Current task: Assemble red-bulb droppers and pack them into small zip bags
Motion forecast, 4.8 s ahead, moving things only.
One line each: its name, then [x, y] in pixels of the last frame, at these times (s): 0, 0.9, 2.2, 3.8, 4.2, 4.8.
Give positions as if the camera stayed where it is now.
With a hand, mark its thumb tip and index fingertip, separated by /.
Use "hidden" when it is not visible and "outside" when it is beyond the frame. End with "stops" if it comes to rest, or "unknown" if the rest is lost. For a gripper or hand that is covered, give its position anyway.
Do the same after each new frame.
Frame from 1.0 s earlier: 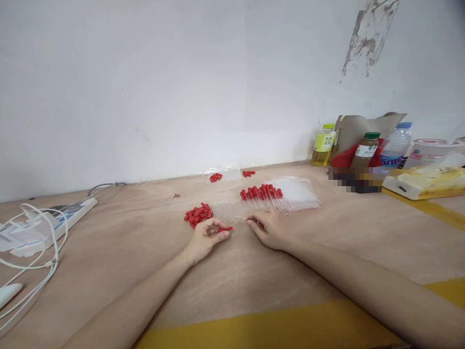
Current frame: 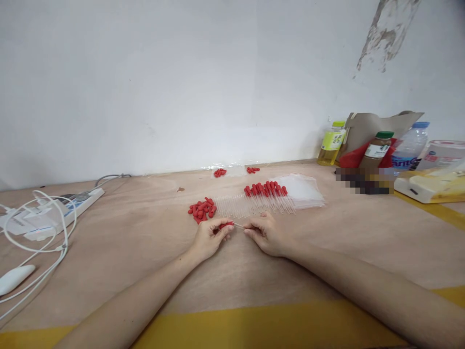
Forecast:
red rubber bulb: [226, 225] [231, 237] [261, 188] hidden hidden hidden
clear glass dropper tube: [241, 227] [245, 236] [265, 196] hidden hidden hidden
clear glass dropper tube: hidden hidden hidden [267, 199] [272, 204] [247, 226]
left hand: [233, 227]/[235, 225] [239, 238]/[242, 239] [233, 233]/[239, 232] [206, 195]/[199, 197] unknown
right hand: [247, 230]/[245, 234] [245, 235]/[249, 243] [263, 193]/[263, 195] [272, 203]/[266, 197] [274, 204]/[271, 204] [257, 227]/[255, 229]

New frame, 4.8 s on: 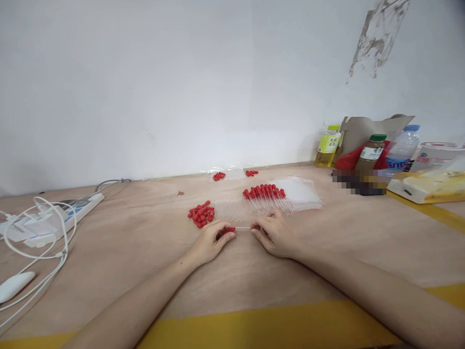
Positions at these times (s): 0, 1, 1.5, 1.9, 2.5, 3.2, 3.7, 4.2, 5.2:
red rubber bulb: [230, 230] [231, 239] [232, 239] [261, 194] hidden hidden hidden hidden hidden
clear glass dropper tube: [246, 229] [246, 237] [246, 237] [267, 203] hidden hidden hidden hidden hidden
red rubber bulb: hidden hidden hidden hidden hidden hidden hidden [205, 203] [225, 222]
clear glass dropper tube: hidden hidden hidden hidden hidden hidden hidden [260, 202] [252, 219]
left hand: [234, 233]/[235, 233] [238, 241]/[239, 242] [238, 241]/[241, 242] [232, 242]/[238, 233] [233, 245]/[242, 238] [233, 244]/[242, 238] [233, 244]/[243, 239] [207, 201]/[204, 200] [230, 228]/[223, 226]
right hand: [256, 230]/[254, 231] [254, 235]/[254, 241] [249, 235]/[251, 245] [264, 205]/[264, 211] [251, 199]/[257, 207] [243, 207]/[246, 209] [241, 204]/[244, 204] [265, 207]/[263, 207] [261, 221]/[254, 219]

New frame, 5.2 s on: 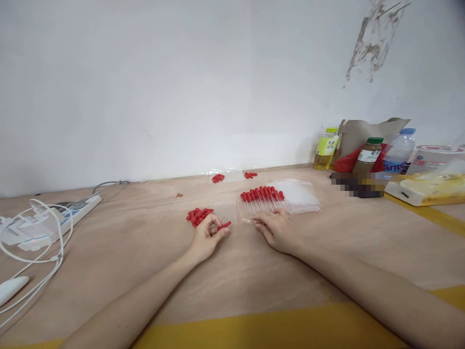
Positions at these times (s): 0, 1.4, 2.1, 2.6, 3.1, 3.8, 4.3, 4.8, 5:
red rubber bulb: [225, 225] [231, 241] [232, 232] [240, 195] [240, 200] stops
clear glass dropper tube: [251, 222] [245, 238] [247, 236] [244, 205] hidden hidden [242, 212] stops
red rubber bulb: hidden hidden hidden hidden hidden hidden [191, 214] [196, 211] [210, 214]
left hand: [229, 230]/[222, 229] [236, 242]/[238, 241] [228, 234]/[231, 222] [229, 240]/[232, 239] [228, 240]/[232, 239] [229, 241]/[233, 239] [199, 213]/[196, 214] [198, 212]/[195, 211] [207, 218]/[209, 209]
right hand: [260, 224]/[253, 221] [251, 236]/[247, 239] [253, 235]/[255, 239] [246, 202]/[249, 209] [242, 206]/[247, 211] [239, 210]/[242, 215] [263, 218]/[255, 213] [264, 220]/[262, 221] [265, 219]/[257, 214]

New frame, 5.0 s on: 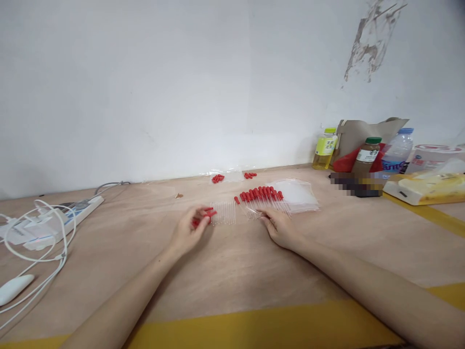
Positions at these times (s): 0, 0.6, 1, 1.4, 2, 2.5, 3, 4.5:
red rubber bulb: [209, 213] [227, 231] [230, 236] [229, 242] [229, 239] [260, 190] hidden hidden
clear glass dropper tube: [256, 212] [244, 230] [244, 235] [245, 240] [240, 242] [264, 199] hidden hidden
left hand: [207, 218]/[208, 209] [231, 234]/[231, 234] [234, 238]/[237, 241] [236, 243]/[238, 246] [227, 240]/[234, 234] [224, 239]/[229, 236] [224, 239]/[228, 239] [233, 234]/[228, 232]
right hand: [264, 218]/[256, 213] [252, 232]/[251, 234] [252, 234]/[249, 238] [251, 238]/[249, 242] [247, 245]/[242, 246] [261, 198]/[264, 206] [254, 199]/[261, 208] [255, 208]/[252, 208]

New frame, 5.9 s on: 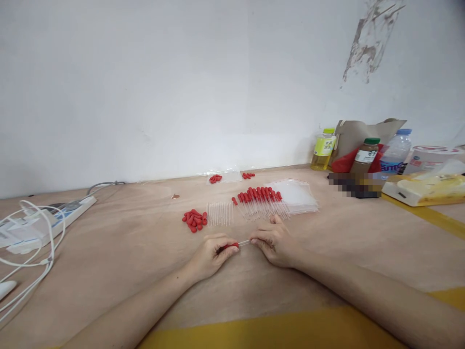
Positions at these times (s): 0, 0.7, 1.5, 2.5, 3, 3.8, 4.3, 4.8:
red rubber bulb: [232, 245] [233, 245] [243, 190] hidden hidden hidden hidden hidden
clear glass dropper tube: [246, 242] [243, 244] [248, 200] hidden hidden hidden hidden hidden
red rubber bulb: hidden hidden hidden hidden [192, 211] [215, 224] [223, 234] [228, 245]
clear glass dropper tube: hidden hidden hidden hidden [254, 205] [251, 218] [239, 233] [241, 241]
left hand: [238, 247]/[241, 251] [232, 248]/[238, 244] [229, 245]/[233, 242] [228, 247]/[235, 244] [203, 209]/[196, 209] [219, 223]/[217, 214] [229, 238]/[221, 235] [233, 246]/[237, 248]
right hand: [255, 239]/[251, 244] [250, 245]/[252, 250] [249, 202]/[248, 203] [233, 210]/[234, 210] [259, 208]/[254, 204] [258, 222]/[255, 223] [249, 236]/[248, 237] [249, 238]/[246, 243]

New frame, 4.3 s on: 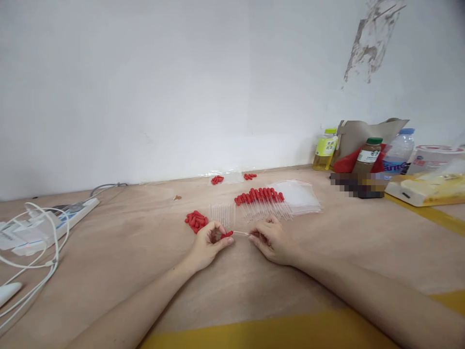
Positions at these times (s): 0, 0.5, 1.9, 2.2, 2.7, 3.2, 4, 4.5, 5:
red rubber bulb: [227, 235] [232, 246] [232, 235] [258, 196] hidden hidden hidden hidden hidden
clear glass dropper tube: [243, 234] [244, 242] [247, 238] [264, 209] hidden hidden hidden hidden hidden
red rubber bulb: hidden hidden hidden hidden hidden hidden [202, 221] [191, 208] [205, 209]
left hand: [232, 239]/[224, 236] [237, 247]/[241, 249] [232, 241]/[235, 221] [233, 246]/[238, 243] [232, 247]/[238, 244] [232, 246]/[239, 243] [212, 222]/[211, 221] [201, 210]/[197, 213] [205, 207]/[202, 213]
right hand: [253, 237]/[252, 238] [253, 239]/[250, 244] [253, 237]/[254, 244] [261, 208]/[264, 217] [250, 202]/[257, 206] [238, 209]/[242, 209] [265, 219]/[259, 213] [271, 222]/[264, 220] [267, 220]/[265, 222]

